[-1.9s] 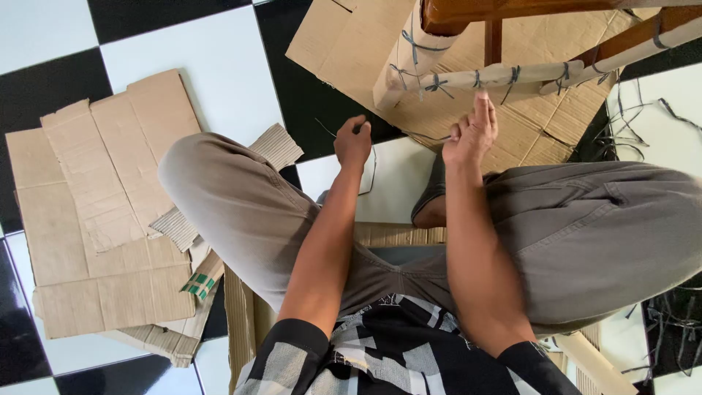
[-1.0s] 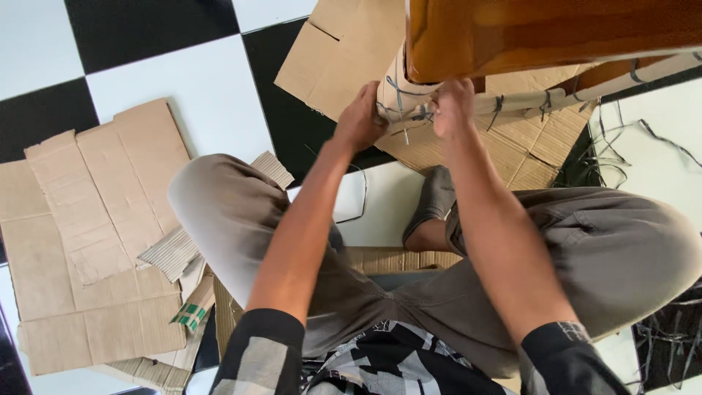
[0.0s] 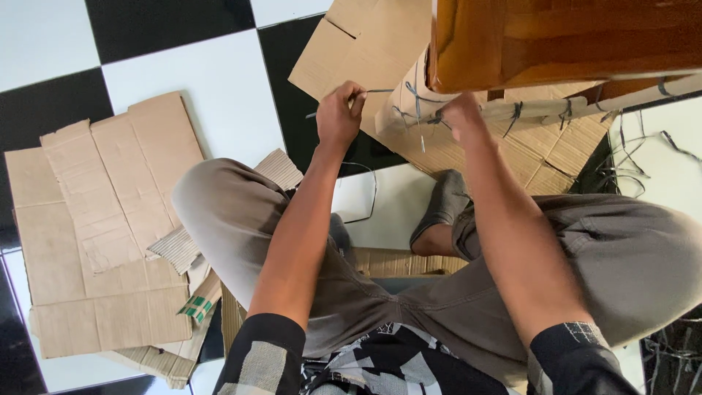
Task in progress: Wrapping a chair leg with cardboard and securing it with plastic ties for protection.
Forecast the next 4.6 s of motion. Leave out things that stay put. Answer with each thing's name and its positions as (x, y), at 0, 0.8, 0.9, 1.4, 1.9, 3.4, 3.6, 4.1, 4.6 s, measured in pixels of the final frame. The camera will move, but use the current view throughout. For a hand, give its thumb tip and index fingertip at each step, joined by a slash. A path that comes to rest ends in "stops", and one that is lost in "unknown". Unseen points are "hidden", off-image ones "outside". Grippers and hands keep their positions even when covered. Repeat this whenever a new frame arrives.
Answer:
grey plastic tie: (375, 91) (388, 134) (390, 138) (393, 147) (391, 152) stops
left hand: (364, 95)/(363, 98) (373, 134)/(377, 136) (376, 138)/(378, 141) (392, 147)/(389, 153) (392, 152)/(389, 156) (388, 156)/(383, 155) (389, 155)/(380, 153) (394, 157)/(389, 157) (394, 157)/(387, 156)
right hand: (446, 90)/(458, 99) (420, 140)/(418, 139) (414, 148)/(415, 146) (393, 168)/(393, 168) (393, 186)/(398, 181) (389, 241)/(388, 239) (378, 262)/(382, 256) (388, 273)/(392, 267) (414, 173)/(420, 178)

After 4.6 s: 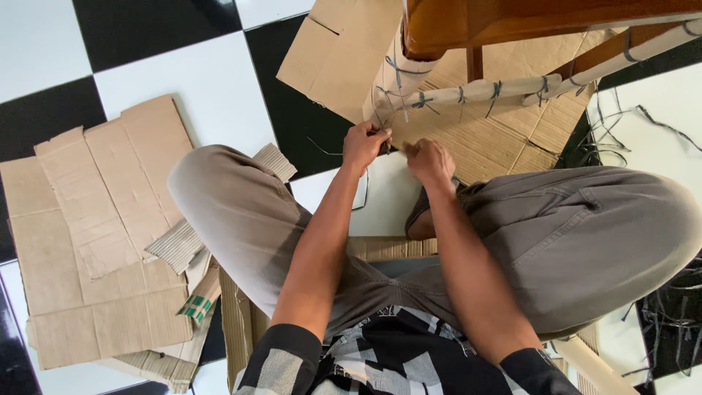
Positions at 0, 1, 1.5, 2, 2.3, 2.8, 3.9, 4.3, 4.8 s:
grey plastic tie: (384, 126) (383, 123) (382, 119) (378, 121) (377, 118) (377, 112) (379, 114) (374, 113) (375, 109)
left hand: (392, 130)/(385, 132) (390, 133)/(385, 134) (387, 132)/(385, 133) (376, 131)/(376, 130) (371, 127)/(370, 126) (367, 110)/(369, 111) (372, 107)/(374, 117) (367, 109)/(370, 120) (372, 116)/(370, 124)
right hand: (411, 148)/(417, 153) (404, 121)/(405, 120) (378, 122)/(389, 120) (383, 123)/(382, 122) (387, 125)/(380, 112) (381, 118)/(379, 116) (386, 117)/(384, 118) (379, 120)/(377, 118) (379, 118)/(380, 118)

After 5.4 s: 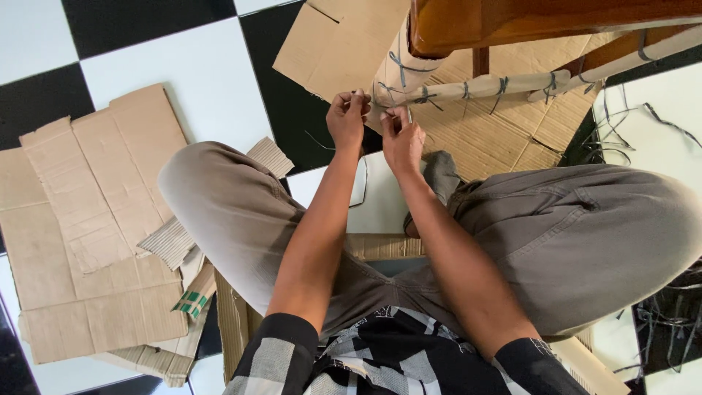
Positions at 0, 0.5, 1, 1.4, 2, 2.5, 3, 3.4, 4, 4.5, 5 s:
grey plastic tie: (375, 105) (376, 104) (377, 106) (379, 118) (384, 119) (382, 116) (382, 112) (378, 111) (377, 105) stops
left hand: (359, 90)/(360, 98) (359, 82)/(360, 92) (354, 86)/(357, 95) (373, 118)/(373, 128) (378, 123)/(378, 126) (377, 131)/(377, 124) (371, 129)/(376, 120) (370, 121)/(373, 115) (366, 102)/(377, 108) (372, 105)/(376, 112) (374, 105)/(377, 111)
right hand: (385, 114)/(388, 118) (382, 119)/(384, 112) (386, 125)/(382, 122) (383, 132)/(380, 132) (392, 126)/(389, 129) (378, 114)/(384, 116) (382, 114)/(381, 111) (385, 117)/(379, 109) (383, 111)/(384, 107) (385, 113)/(385, 111) (384, 113)/(390, 110)

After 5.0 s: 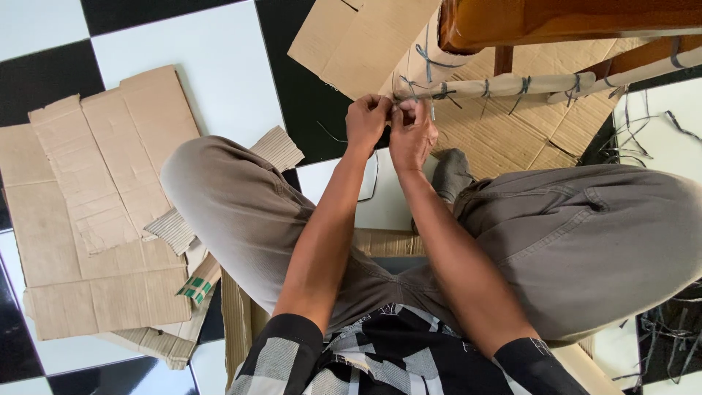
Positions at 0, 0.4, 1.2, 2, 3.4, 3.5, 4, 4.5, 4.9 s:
grey plastic tie: (377, 161) (377, 161) (377, 161) (377, 161) (377, 161) (377, 161) (377, 161) (377, 161) (382, 144)
left hand: (386, 99)/(389, 106) (387, 100)/(390, 108) (388, 103)/(389, 106) (377, 90)/(383, 92) (382, 87)/(383, 90) (380, 88)/(382, 91) (368, 124)/(368, 122) (358, 139)/(363, 135) (359, 143)/(362, 144)
right hand: (397, 108)/(404, 106) (397, 109)/(395, 102) (397, 109)/(394, 103) (399, 110)/(402, 108) (395, 121)/(396, 124) (394, 121)/(395, 124) (394, 132)/(395, 134) (373, 190)/(373, 176) (392, 164)/(390, 156)

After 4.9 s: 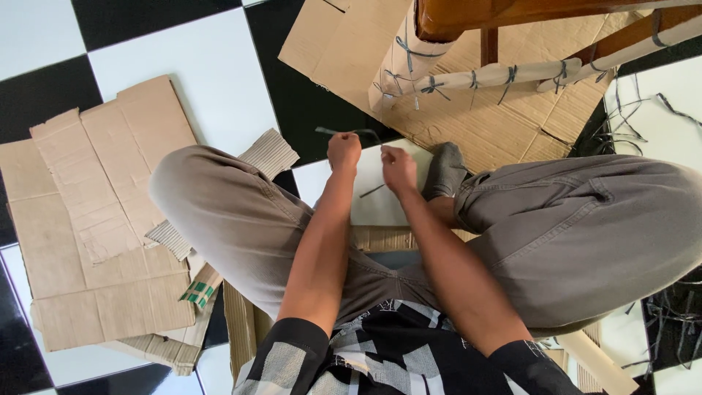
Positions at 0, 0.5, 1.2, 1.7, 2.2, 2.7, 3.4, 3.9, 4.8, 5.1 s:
grey plastic tie: (371, 134) (377, 141) (394, 146) (444, 155) (481, 134) (458, 122) (430, 101) (421, 97) (395, 116) (392, 111)
left hand: (350, 136)/(353, 138) (379, 135)/(374, 136) (388, 146)/(384, 146) (330, 128)/(340, 135) (366, 136)/(364, 135) (375, 128)/(367, 118) (393, 100)/(378, 65) (390, 86)/(368, 63) (374, 52)/(380, 46) (377, 59)/(387, 63)
right hand: (384, 155)/(382, 148) (382, 149)/(384, 144) (406, 139)/(403, 142) (464, 144)/(460, 142) (485, 132)/(481, 134) (465, 126)/(464, 134) (443, 114)/(439, 118) (436, 113)/(430, 117) (413, 95)/(410, 97) (407, 92)/(407, 97)

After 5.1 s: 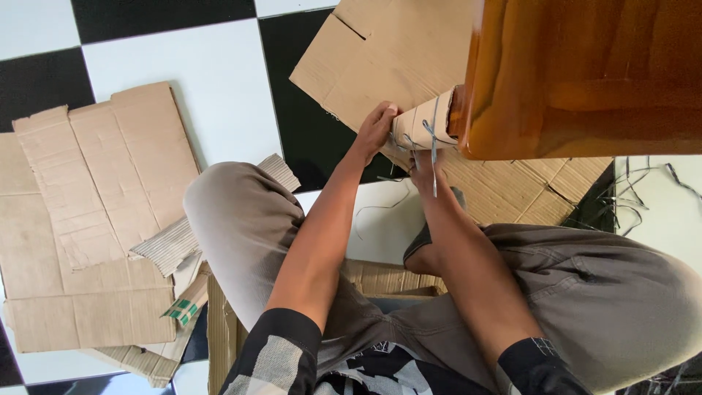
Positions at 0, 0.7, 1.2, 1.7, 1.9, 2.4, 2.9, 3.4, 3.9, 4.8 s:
grey plastic tie: (408, 170) (389, 94) (383, 109) (371, 130) (378, 138) (389, 155) (381, 158) (390, 163) (391, 167) (384, 164)
left hand: (396, 107)/(405, 111) (392, 104)/(411, 108) (384, 106)/(389, 97) (364, 134)/(364, 133) (367, 143)/(367, 142) (381, 162)/(380, 161) (375, 165)/(374, 165) (382, 173)/(381, 173) (388, 168)/(385, 167) (376, 168)/(376, 163)
right hand: (419, 138)/(418, 142) (423, 133)/(422, 138) (424, 137)/(423, 141) (423, 143)/(423, 147) (420, 150)/(419, 154) (405, 170)/(403, 175) (406, 175)/(405, 177) (407, 177)/(405, 179) (386, 184)/(389, 176) (389, 170)/(396, 168)

